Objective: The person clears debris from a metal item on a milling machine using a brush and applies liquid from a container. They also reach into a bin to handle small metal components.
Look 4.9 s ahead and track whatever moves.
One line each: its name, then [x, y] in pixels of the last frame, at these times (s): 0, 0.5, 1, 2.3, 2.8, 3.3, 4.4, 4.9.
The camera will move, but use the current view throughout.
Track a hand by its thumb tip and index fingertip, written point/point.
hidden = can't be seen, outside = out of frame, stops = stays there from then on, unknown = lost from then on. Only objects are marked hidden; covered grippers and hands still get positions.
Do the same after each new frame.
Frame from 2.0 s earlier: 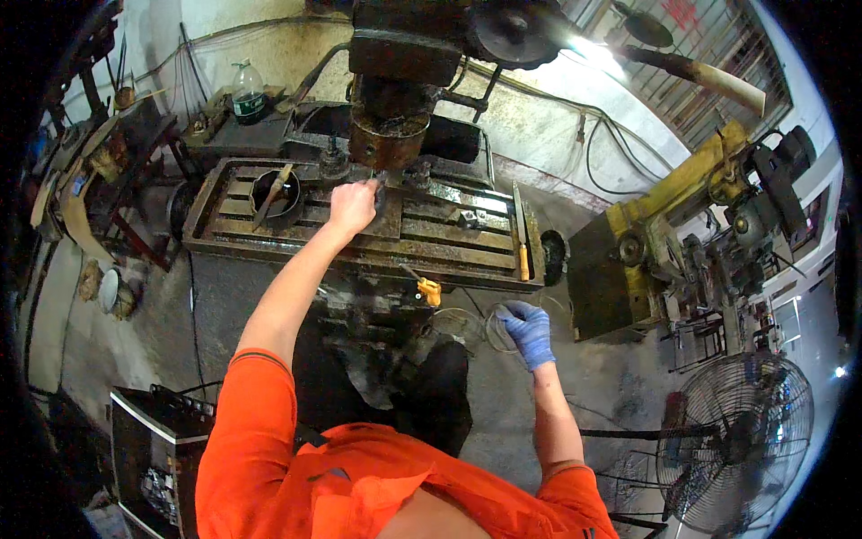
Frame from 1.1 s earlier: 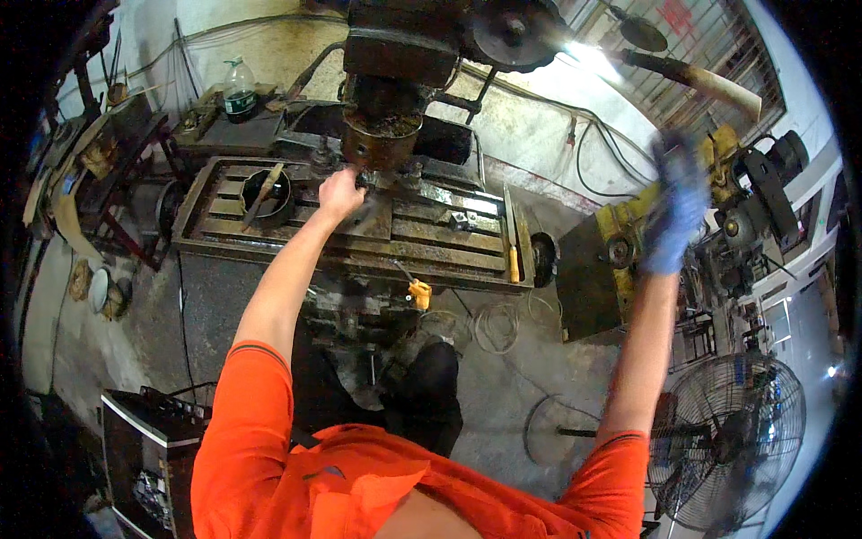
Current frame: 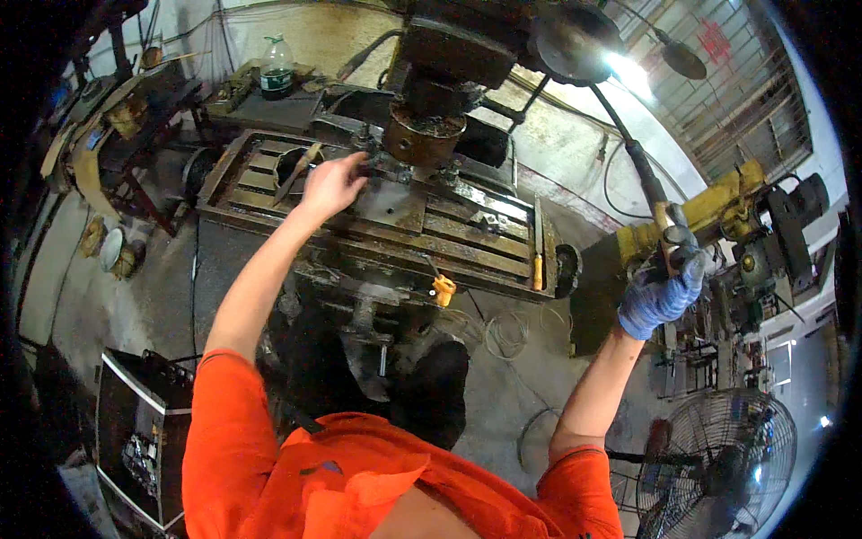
milling machine feed lever: [644, 172] [644, 170] [648, 169] [639, 182] [627, 179] [616, 193] [650, 159] hidden
wooden-handled brush: [296, 172] [291, 173] [287, 171] [379, 178] [297, 160] [298, 169] stops
small metal block: hidden hidden hidden hidden hidden [327, 185] [125, 331] [123, 422]
left hand: [362, 180]/[361, 156] [273, 191]/[274, 176] [267, 183]/[275, 171] [371, 185]/[369, 176] [289, 175]/[290, 160] [335, 202]/[338, 176] [130, 332]/[122, 310] [129, 424]/[123, 419]
right hand: [699, 257]/[674, 237] [701, 261]/[677, 232] [701, 255]/[679, 239] [684, 257]/[662, 241] [668, 263]/[645, 245] [641, 270]/[627, 245] [717, 248]/[694, 220] unknown

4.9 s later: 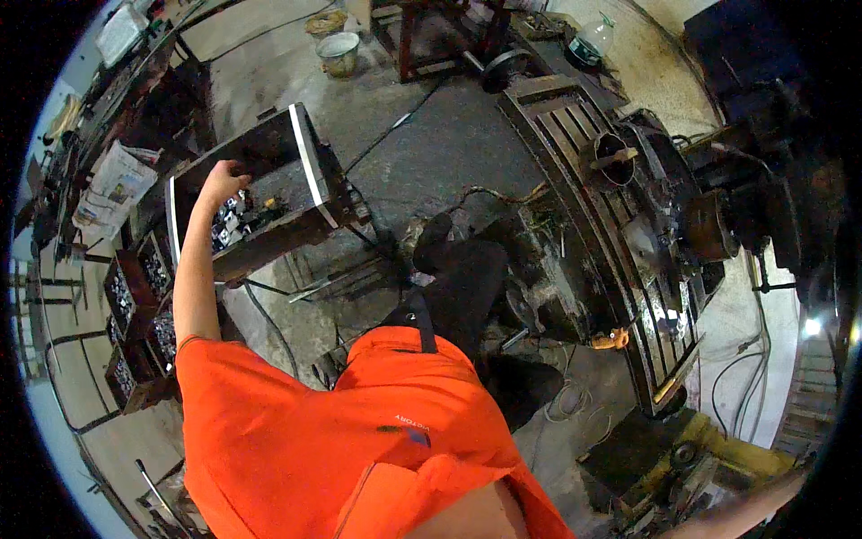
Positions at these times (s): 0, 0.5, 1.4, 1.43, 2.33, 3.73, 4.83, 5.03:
yellow air blow gun: [613, 340] [613, 340] [659, 357] [661, 362] [575, 310] [646, 311] [609, 339] [609, 339]
small metal block: hidden hidden hidden hidden [411, 133] [637, 236] [655, 234] [651, 223]
left hand: [246, 178]/[241, 168] [251, 210]/[251, 202] [241, 194]/[238, 186] [242, 188]/[239, 183] [398, 120]/[405, 113] [630, 249]/[630, 232] [648, 235]/[647, 219] [646, 234]/[648, 217]

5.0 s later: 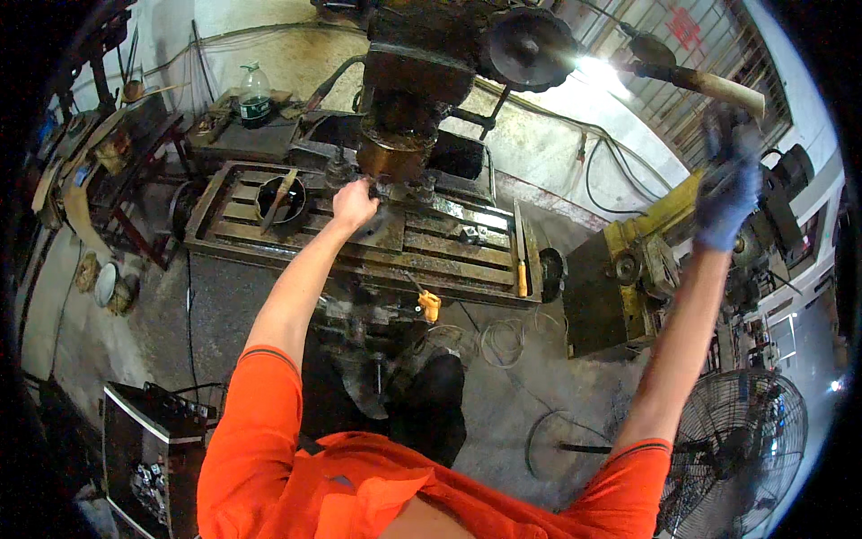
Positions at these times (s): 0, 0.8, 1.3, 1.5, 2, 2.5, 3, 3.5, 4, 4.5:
milling machine feed lever: [687, 78] [614, 170] [600, 171] [617, 194] [592, 193] [610, 194] [618, 180] [638, 169] [704, 109] [704, 109]
small metal block: [373, 189] [375, 193] [220, 260] [138, 321] [122, 455] hidden hidden hidden hidden hidden
left hand: [378, 201]/[368, 187] [380, 199]/[367, 189] [234, 265]/[232, 243] [144, 326]/[141, 300] [132, 463]/[122, 451] [147, 458]/[144, 457] [148, 455]/[139, 455] [149, 454]/[139, 452] [152, 455]/[141, 448] [84, 413]/[89, 412]
right hand: [731, 147]/[733, 121] [679, 258]/[653, 263] [652, 252]/[638, 229] [641, 245]/[640, 231] [606, 234]/[623, 234] [622, 243]/[637, 230] [664, 247]/[650, 224] [699, 219]/[680, 197] [693, 207]/[701, 189] [412, 309]/[419, 308]

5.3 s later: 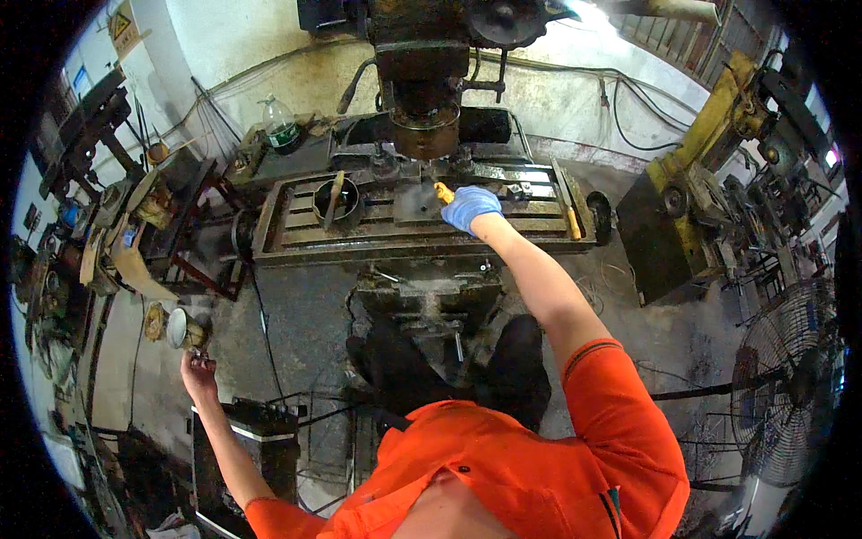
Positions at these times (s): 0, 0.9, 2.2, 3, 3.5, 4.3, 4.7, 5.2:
milling machine feed lever: [656, 7] [656, 7] [633, 2] [600, 94] [604, 107] [595, 119] [613, 109] [644, 113]
yellow air blow gun: [443, 194] [510, 217] [494, 264] stops
small metal block: [199, 357] [406, 194] [423, 173] [399, 189] [277, 270] [191, 366] [195, 477] hidden
left hand: [187, 350]/[192, 350] [411, 204]/[406, 197] [426, 182]/[410, 173] [399, 194]/[394, 180] [287, 271]/[285, 255] [195, 360]/[188, 352] [202, 475]/[196, 472] [242, 476]/[238, 472]
right hand: [453, 211]/[461, 210] [502, 240]/[502, 235] [731, 21]/[704, 6] [685, 152]/[661, 151] [656, 162]/[650, 162] [635, 169]/[631, 159] [662, 151]/[666, 142] [675, 134]/[679, 123]

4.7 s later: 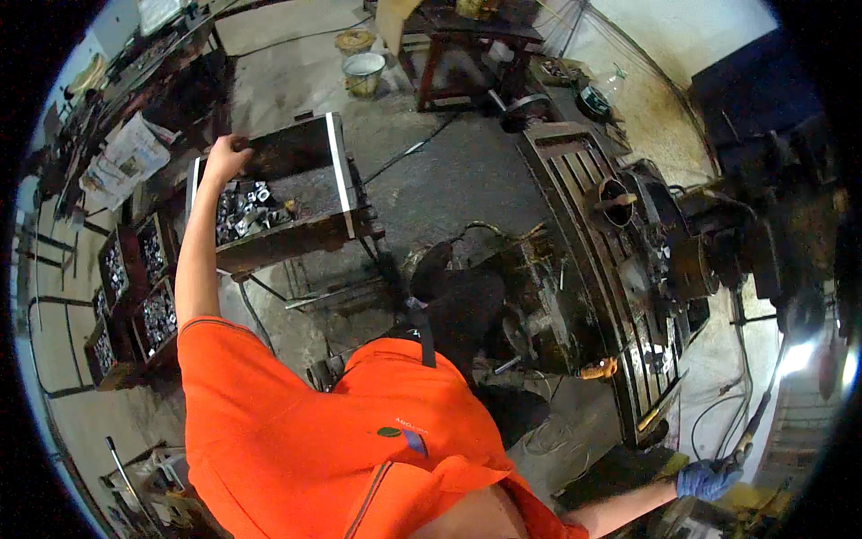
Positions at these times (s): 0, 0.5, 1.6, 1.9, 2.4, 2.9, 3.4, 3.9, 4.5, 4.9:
milling machine feed lever: [757, 415] [757, 440] hidden hidden hidden hidden hidden hidden hidden [781, 409]
yellow air blow gun: [601, 369] [601, 369] [588, 361] [644, 378] [650, 302] [599, 346] [632, 366] [602, 364] stops
small metal block: hidden hidden [464, 103] [442, 124] [481, 134] [599, 251] [637, 271] [648, 272] stops
left hand: [248, 152]/[246, 143] [264, 193]/[266, 187] [461, 103]/[465, 98] [447, 113]/[445, 108] [494, 130]/[488, 125] [600, 262]/[599, 248] [632, 280]/[633, 264] [640, 276]/[643, 269] [644, 272]/[645, 258] [642, 272]/[638, 258]
right hand: [731, 463]/[737, 463] [744, 467]/[751, 466] [578, 360]/[576, 362] [621, 370]/[630, 373] [638, 310]/[637, 321] [584, 359]/[584, 368] [620, 369]/[622, 366] [596, 381]/[602, 382] unknown

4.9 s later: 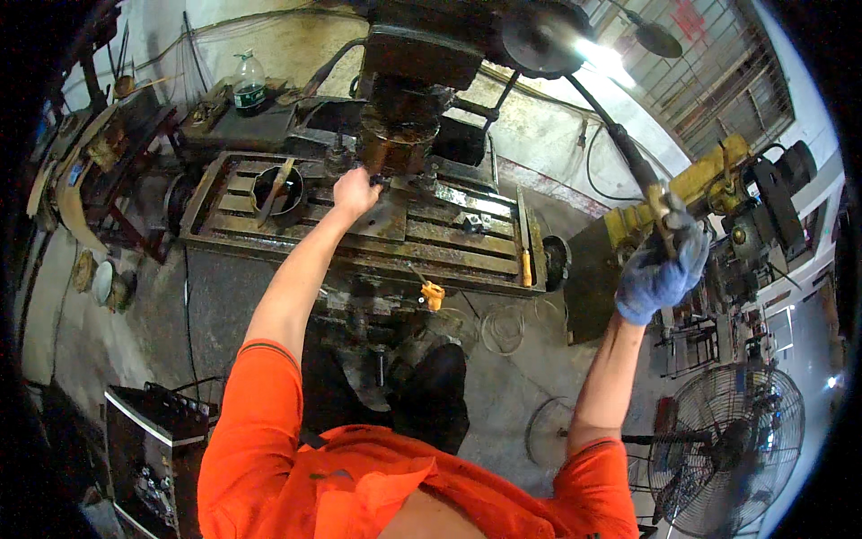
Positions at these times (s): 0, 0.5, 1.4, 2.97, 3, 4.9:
milling machine feed lever: [636, 162] [628, 159] [634, 164] [603, 174] [604, 175] hidden
wooden-handled brush: [275, 190] [275, 190] [274, 185] [368, 201] [369, 200] [316, 183]
left hand: [379, 190]/[366, 184] [380, 189]/[364, 188] [267, 214]/[262, 195] [351, 208]/[356, 201] [351, 208]/[355, 201] [302, 196]/[300, 187]
right hand: [695, 236]/[677, 216] [689, 240]/[665, 224] [682, 230]/[675, 213] [641, 258]/[616, 240] [640, 258]/[615, 241] unknown

